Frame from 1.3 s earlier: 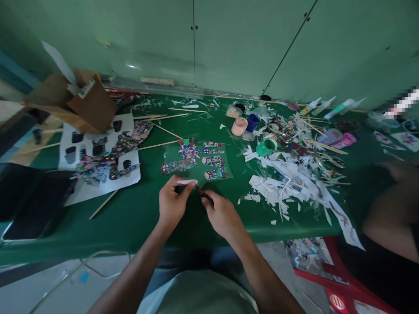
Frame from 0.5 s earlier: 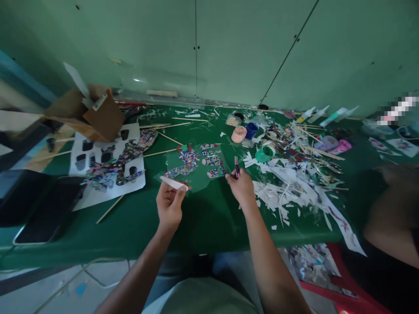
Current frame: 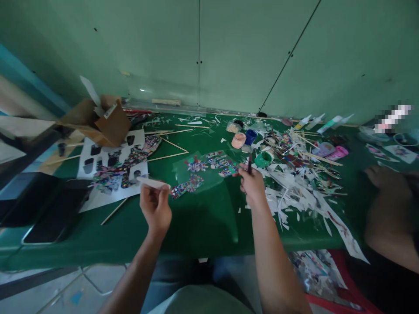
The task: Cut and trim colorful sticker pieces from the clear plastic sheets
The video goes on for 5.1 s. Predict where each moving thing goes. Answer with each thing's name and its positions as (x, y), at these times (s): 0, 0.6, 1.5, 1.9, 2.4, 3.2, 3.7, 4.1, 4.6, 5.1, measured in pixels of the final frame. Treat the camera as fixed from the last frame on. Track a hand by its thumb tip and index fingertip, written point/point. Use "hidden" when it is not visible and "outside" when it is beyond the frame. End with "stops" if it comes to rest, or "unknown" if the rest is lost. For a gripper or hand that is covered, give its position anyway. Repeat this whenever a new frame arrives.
colorful sticker strip with white back: (154, 183) (196, 152) (156, 141) (183, 155) (218, 154) (213, 154) (219, 158) (220, 157) (222, 160) (221, 156)
dark slim cutting tool: (255, 173) (285, 174) (277, 175) (246, 169) (243, 141) (236, 152) (234, 159) (235, 158) (249, 153) (237, 159)
clear plastic sheet with colorful stickers: (226, 156) (257, 143) (246, 145) (210, 161) stops
colorful patterned sticker cutout: (188, 178) (200, 182) (200, 182) hidden hidden hidden hidden hidden hidden hidden
left hand: (169, 185)/(164, 186) (201, 158)/(201, 160) (169, 149)/(169, 150) (186, 157)/(189, 161) (227, 156)/(226, 153) (216, 150)/(214, 153) (221, 152)/(222, 160) stops

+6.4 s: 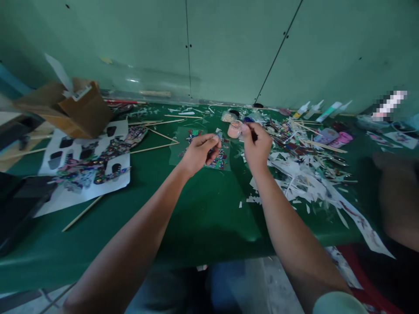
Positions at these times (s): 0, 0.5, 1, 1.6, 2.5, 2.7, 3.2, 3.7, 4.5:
colorful sticker strip with white back: (215, 147) (210, 134) (203, 140) (196, 137) (211, 133) (214, 130) (204, 126) (208, 128) (209, 130)
dark slim cutting tool: (252, 133) (239, 128) (234, 134) (230, 144) (238, 134) (236, 134) (230, 144) (228, 147) (225, 145)
left hand: (217, 139)/(218, 149) (213, 134)/(208, 133) (219, 139)/(218, 152) (212, 133)/(213, 145) (223, 140)/(219, 155) (221, 137)/(216, 152) (215, 137)/(216, 148) (219, 139)/(219, 150) (221, 144)/(219, 154)
right hand: (241, 126)/(238, 129) (231, 131)/(238, 143) (225, 136)/(229, 146) (220, 140)/(220, 147) (223, 135)/(228, 147) (223, 134)/(227, 146) (222, 140)/(226, 150) (223, 144)/(223, 151) (223, 143)/(222, 148)

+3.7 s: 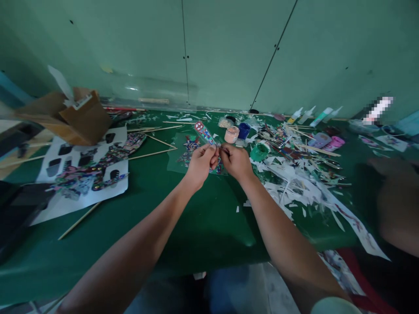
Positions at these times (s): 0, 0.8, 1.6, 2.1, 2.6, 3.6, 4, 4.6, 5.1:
colorful sticker strip with white back: (206, 134) (206, 136) (211, 155) (210, 158) (210, 161) (211, 158) stops
left hand: (216, 145)/(217, 155) (218, 150)/(217, 159) (211, 134)/(207, 147) (213, 136)/(209, 154) (215, 136)/(210, 155) (212, 136)/(211, 154) (211, 136)/(210, 155) (210, 137)/(209, 155) (208, 136)/(205, 153)
right hand: (220, 149)/(220, 156) (221, 148)/(219, 153) (211, 149)/(218, 156) (222, 140)/(222, 154) (219, 142)/(222, 159) (218, 145)/(217, 161) (217, 144)/(219, 161) (215, 148)/(218, 163) (213, 151)/(224, 164)

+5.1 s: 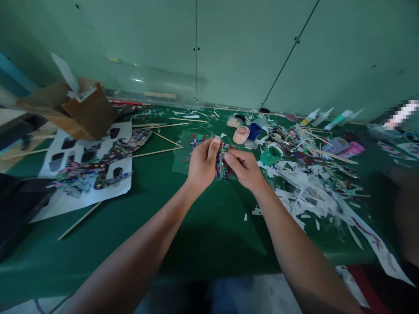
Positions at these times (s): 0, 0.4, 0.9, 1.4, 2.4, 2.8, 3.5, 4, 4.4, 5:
colorful sticker strip with white back: (219, 160) (218, 160) (217, 158) (211, 155) (216, 158) (220, 162) (214, 157) stops
left hand: (220, 137)/(215, 156) (218, 136)/(213, 155) (214, 135)/(209, 154) (211, 130)/(207, 149) (218, 135)/(215, 153) (224, 138)/(221, 156) (217, 134)/(213, 152) (222, 136)/(215, 157) stops
right hand: (225, 154)/(235, 169) (223, 155)/(236, 169) (222, 158)/(235, 171) (227, 151)/(230, 166) (224, 151)/(228, 167) (228, 147)/(231, 162) (221, 154)/(226, 170) (226, 149)/(230, 165) (225, 151)/(228, 167) (221, 155)/(225, 171)

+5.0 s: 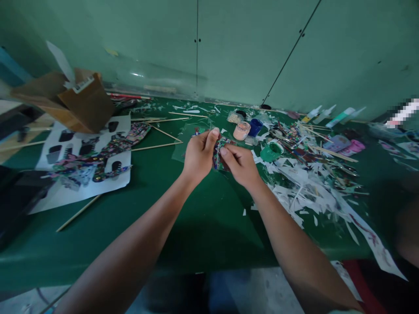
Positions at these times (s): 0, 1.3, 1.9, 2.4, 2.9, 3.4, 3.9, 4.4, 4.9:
colorful sticker strip with white back: (217, 153) (205, 147) (212, 150) (214, 152) (205, 147) (208, 147) (217, 139) (227, 147) (224, 146)
dark slim cutting tool: hidden hidden hidden hidden hidden hidden (247, 135) (244, 135) (241, 152)
left hand: (221, 128)/(216, 150) (202, 120)/(202, 141) (213, 125)/(207, 146) (214, 127)/(209, 148) (202, 121)/(201, 141) (206, 121)/(209, 139) (226, 135)/(219, 134) (233, 148)/(231, 156) (229, 138)/(227, 150)
right hand: (222, 149)/(225, 166) (215, 162)/(227, 173) (218, 149)/(223, 164) (218, 153)/(227, 168) (212, 164)/(226, 175) (223, 146)/(222, 151) (242, 132)/(238, 141) (237, 137)/(231, 142) (231, 146)/(224, 148)

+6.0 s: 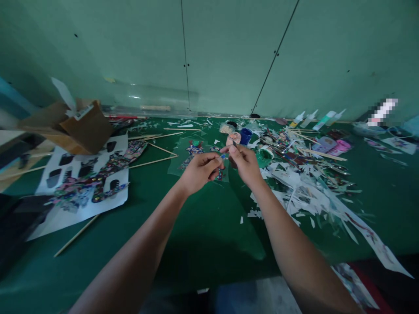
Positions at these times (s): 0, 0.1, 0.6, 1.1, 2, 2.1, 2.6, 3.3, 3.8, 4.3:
colorful sticker strip with white back: (219, 162) (219, 163) (205, 145) (199, 142) (205, 142) (206, 141) (205, 148) (208, 149) stops
dark slim cutting tool: (236, 146) (236, 151) (236, 155) (228, 161) (238, 150) (237, 148) hidden hidden hidden hidden
left hand: (224, 159)/(222, 171) (223, 162)/(221, 171) (219, 147)/(214, 162) (215, 146)/(218, 158) (219, 153)/(218, 167) (220, 153)/(218, 167) (212, 145)/(208, 162) (215, 147)/(208, 164) (217, 149)/(212, 165) (214, 147)/(208, 164)
right hand: (228, 147)/(223, 155) (224, 151)/(229, 161) (221, 152)/(227, 163) (224, 160)/(217, 154) (231, 152)/(225, 153) (229, 149)/(226, 155) (217, 157)/(222, 167) (218, 157)/(219, 173) (217, 159)/(222, 177) (214, 164)/(222, 181)

